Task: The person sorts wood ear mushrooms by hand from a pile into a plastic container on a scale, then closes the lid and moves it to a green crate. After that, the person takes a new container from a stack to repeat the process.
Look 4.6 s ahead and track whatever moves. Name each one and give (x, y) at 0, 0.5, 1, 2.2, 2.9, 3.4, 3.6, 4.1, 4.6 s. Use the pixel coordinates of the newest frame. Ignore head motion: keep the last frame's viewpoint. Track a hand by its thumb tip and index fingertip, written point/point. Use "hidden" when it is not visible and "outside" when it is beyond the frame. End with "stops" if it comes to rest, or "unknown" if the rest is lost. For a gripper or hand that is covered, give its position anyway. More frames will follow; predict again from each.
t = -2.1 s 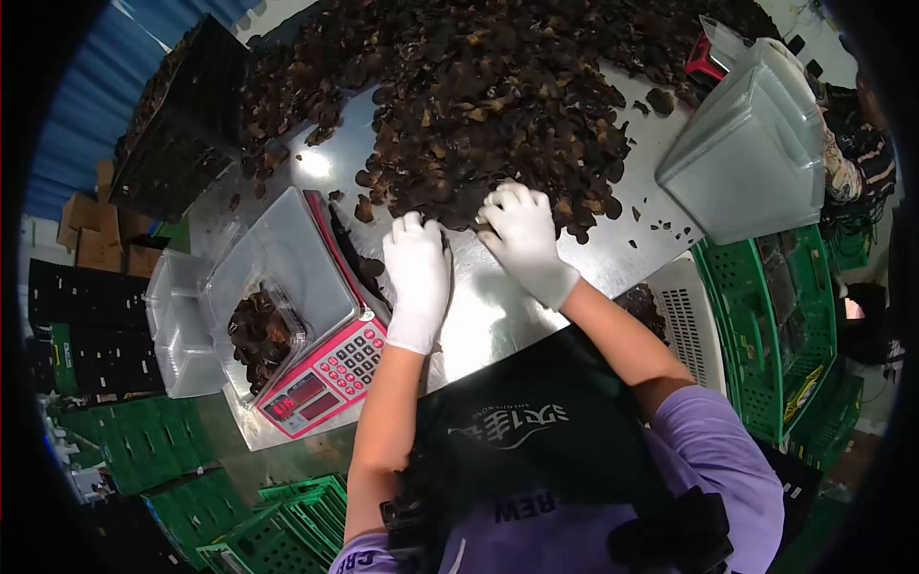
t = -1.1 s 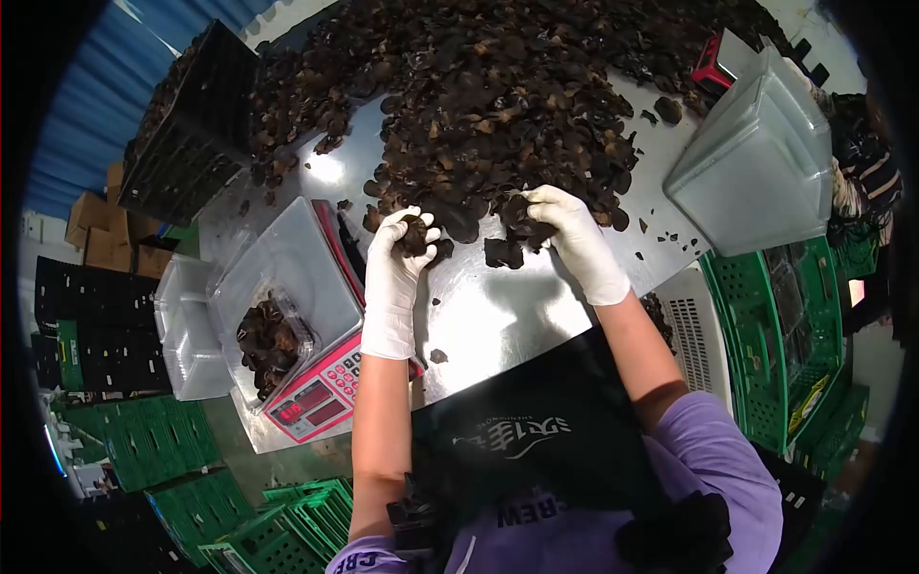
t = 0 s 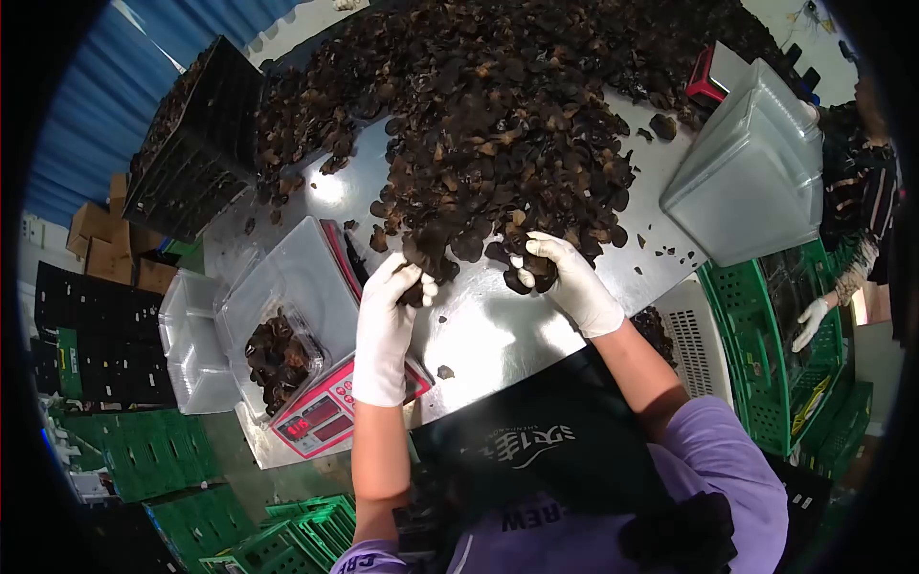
handful of wood ear mushrooms: (414, 291) (250, 359) (234, 378) hidden hidden hidden hidden hidden hidden
handful of wood ear mushrooms: (531, 270) (478, 289) (397, 322) (260, 370) hidden hidden hidden hidden hidden
small bunch of wood ear mushrooms: hidden hidden hidden hidden (383, 297) (383, 297) (383, 297) (322, 329) (245, 371)
small bunch of wood ear mushrooms: hidden hidden hidden hidden hidden (443, 259) (486, 238) (446, 239) (441, 236)
left hand: (411, 268)/(421, 259) (251, 372)/(241, 366) (332, 371)/(291, 337) (235, 376)/(228, 359) (451, 383)/(447, 358) (458, 335)/(448, 325) (401, 297)/(397, 291) (415, 289)/(413, 288) (253, 366)/(233, 354)
right hand: (529, 245)/(520, 251) (475, 257)/(459, 276) (401, 300)/(388, 316) (253, 362)/(248, 343) (490, 271)/(484, 258) (448, 268)/(444, 249) (484, 255)/(475, 229) (447, 244)/(444, 225) (442, 248)/(445, 229)

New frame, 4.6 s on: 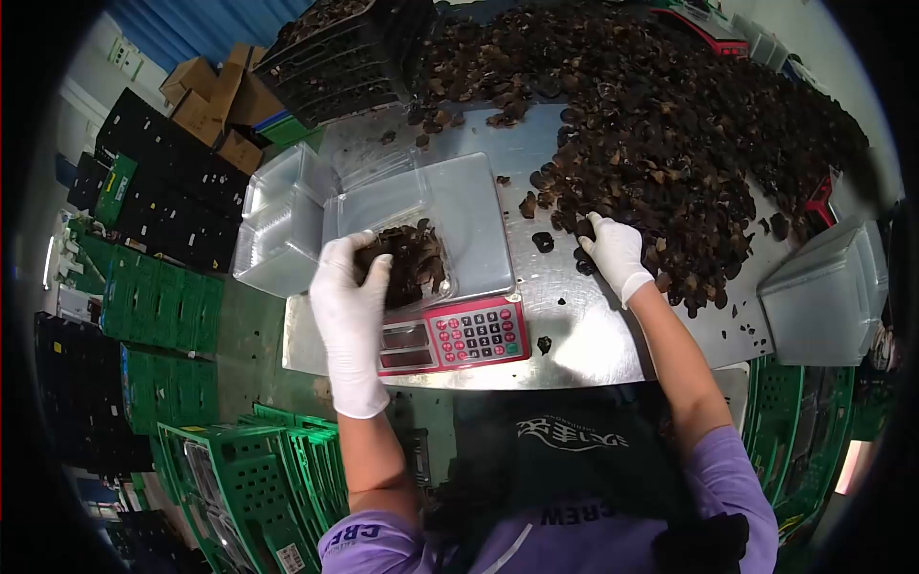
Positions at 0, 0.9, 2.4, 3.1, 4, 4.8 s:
small bunch of wood ear mushrooms: (587, 230) (387, 247) hidden hidden hidden hidden
dark wood ear mushroom piece: hidden hidden (606, 279) (444, 260) hidden hidden
dark wood ear mushroom piece: hidden hidden (638, 290) (583, 270) hidden hidden
left hand: (384, 261)/(369, 239) (369, 281)/(350, 253) (603, 285)/(596, 272) (443, 273)/(437, 248) (298, 259)/(287, 239) (313, 216)/(324, 212)
right hand: (584, 240)/(593, 225) (388, 260)/(377, 220) (641, 291)/(643, 277) (595, 275)/(584, 260) (479, 300)/(470, 276) (481, 296)/(470, 272)

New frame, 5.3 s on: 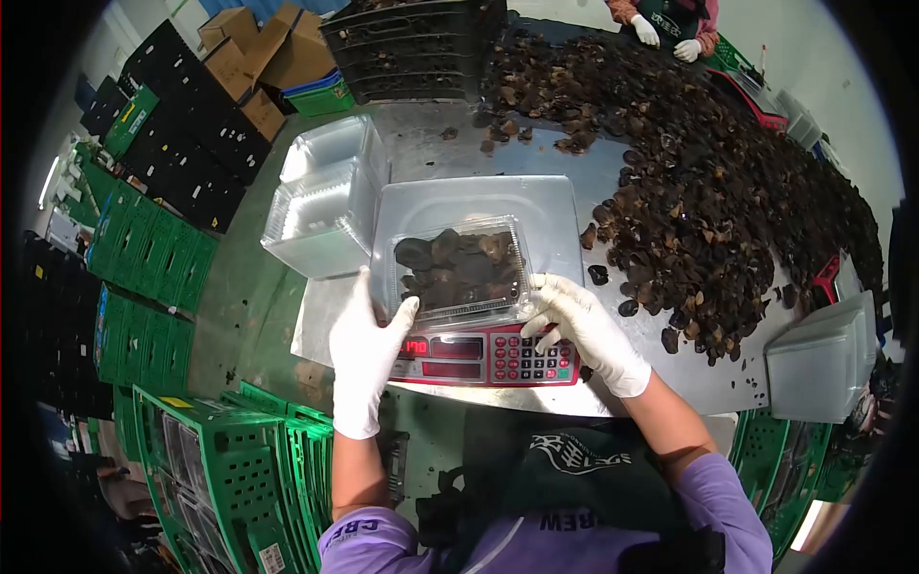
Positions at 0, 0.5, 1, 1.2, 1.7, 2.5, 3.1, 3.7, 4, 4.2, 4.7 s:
wood ear mushroom with pale stem: (501, 239) (504, 235) (508, 232) (509, 227) (519, 264) (649, 389) (678, 342) (673, 341) (702, 393) hidden hidden
round brown wood ear mushroom: hidden hidden hidden hidden hidden hidden (720, 342) (712, 295) (731, 308) (764, 344) (763, 371)
left hand: (410, 306)/(372, 278) (404, 321)/(392, 290) (419, 289)/(394, 255) (451, 273)/(447, 245) (521, 281)/(518, 276) (647, 382)/(654, 368) (667, 340)/(673, 333) (656, 333)/(662, 337) (682, 408)/(687, 399) (694, 397)/(702, 385) (677, 264)/(683, 259)
right hand: (542, 288)/(524, 281) (539, 305)/(529, 286) (527, 229)/(515, 207) (533, 228)/(526, 211) (548, 278)/(544, 263) (718, 387)/(723, 371) (718, 352)/(723, 336) (725, 291)/(717, 283) (743, 303)/(735, 299) (771, 339)/(762, 334) (774, 366)/(766, 366)

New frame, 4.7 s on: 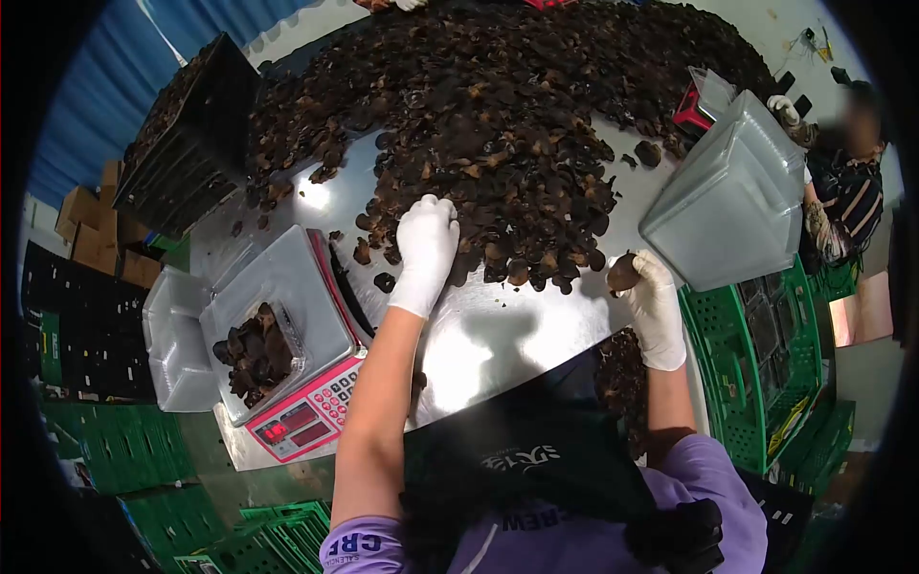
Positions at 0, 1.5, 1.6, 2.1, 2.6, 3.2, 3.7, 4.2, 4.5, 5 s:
clear clamshell container with mushrooms: (258, 353) (258, 353) (258, 353) (258, 353) (249, 358) (239, 371) (251, 364) (204, 494) outside outside
round brown wood ear mushroom: (623, 274) (398, 315) (325, 325) (250, 313) hidden hidden hidden hidden hidden hidden
brown wood ear mushroom piece: (445, 208) (233, 364) (231, 366) hidden hidden hidden hidden hidden hidden hidden
left hand: (449, 223)/(451, 216) (219, 356)/(212, 343) (219, 360)/(212, 348) (198, 360)/(187, 352) (172, 332)/(188, 316) (188, 380)/(203, 367) (239, 404)/(244, 382) (235, 549)/(219, 534) unknown
right hand: (636, 261)/(624, 267) (399, 308)/(396, 308) (318, 321)/(319, 319) (236, 316)/(236, 299) (300, 364)/(306, 338) (285, 415)/(258, 403) (297, 353)/(297, 355) (240, 488)/(226, 467) (265, 507)/(251, 499) (298, 466)/(295, 465)

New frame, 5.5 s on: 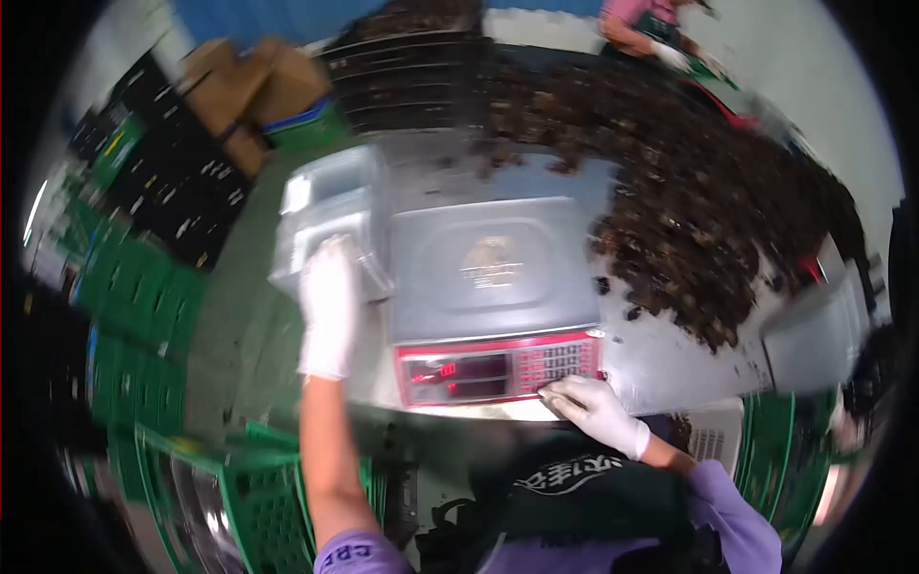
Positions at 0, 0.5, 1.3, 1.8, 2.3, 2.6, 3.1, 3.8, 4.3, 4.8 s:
empty clear clamshell container: (337, 244) (335, 186) (492, 276) stops
left hand: (346, 261)/(347, 247) (338, 239)/(331, 235) (545, 382)/(545, 365) (512, 443)/(504, 425) unknown
right hand: (552, 405)/(547, 394) (582, 401)/(578, 389) outside outside unknown

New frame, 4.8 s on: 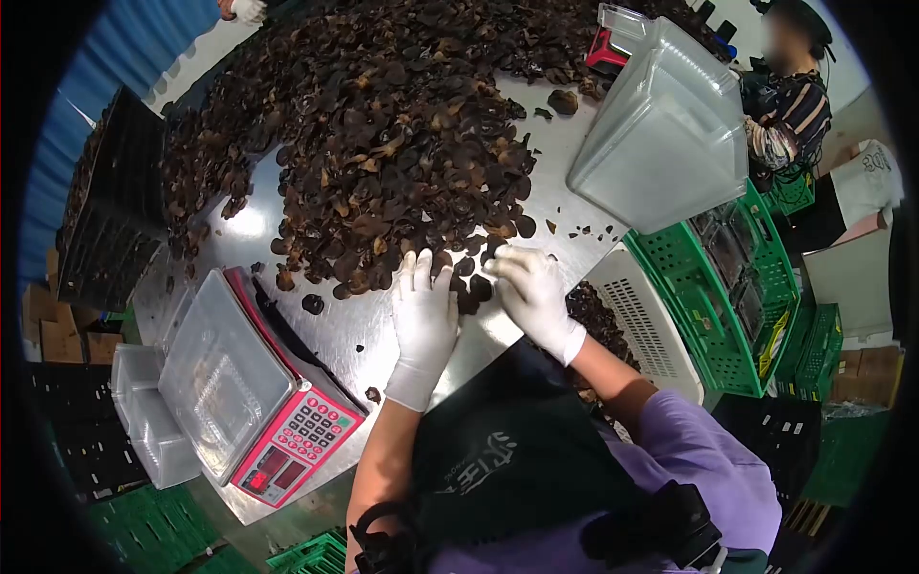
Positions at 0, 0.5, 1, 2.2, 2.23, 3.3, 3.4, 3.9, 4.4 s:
small wood ear mushroom scrap: hidden hidden hidden (528, 288) (524, 287) (612, 330) hidden hidden hidden
small cluster of dark wood ear mushrooms: (465, 293) (446, 295) (441, 292) (429, 332) (430, 332) (419, 325) (434, 312) (455, 311) (452, 312)
left hand: (450, 294)/(444, 267) (421, 325)/(413, 303) (466, 321)/(458, 308) (444, 343)/(417, 316) (443, 344)/(416, 318) (430, 340)/(403, 312) (442, 328)/(416, 298) (470, 334)/(444, 299) (458, 324)/(437, 293)
right hand: (503, 283)/(495, 269) (514, 219)/(510, 212) (507, 295)/(500, 285) (535, 296)/(535, 280) (533, 295)/(532, 276) (609, 342)/(606, 331) (615, 340)/(608, 332) (478, 302)/(478, 285) (491, 262)/(495, 240)

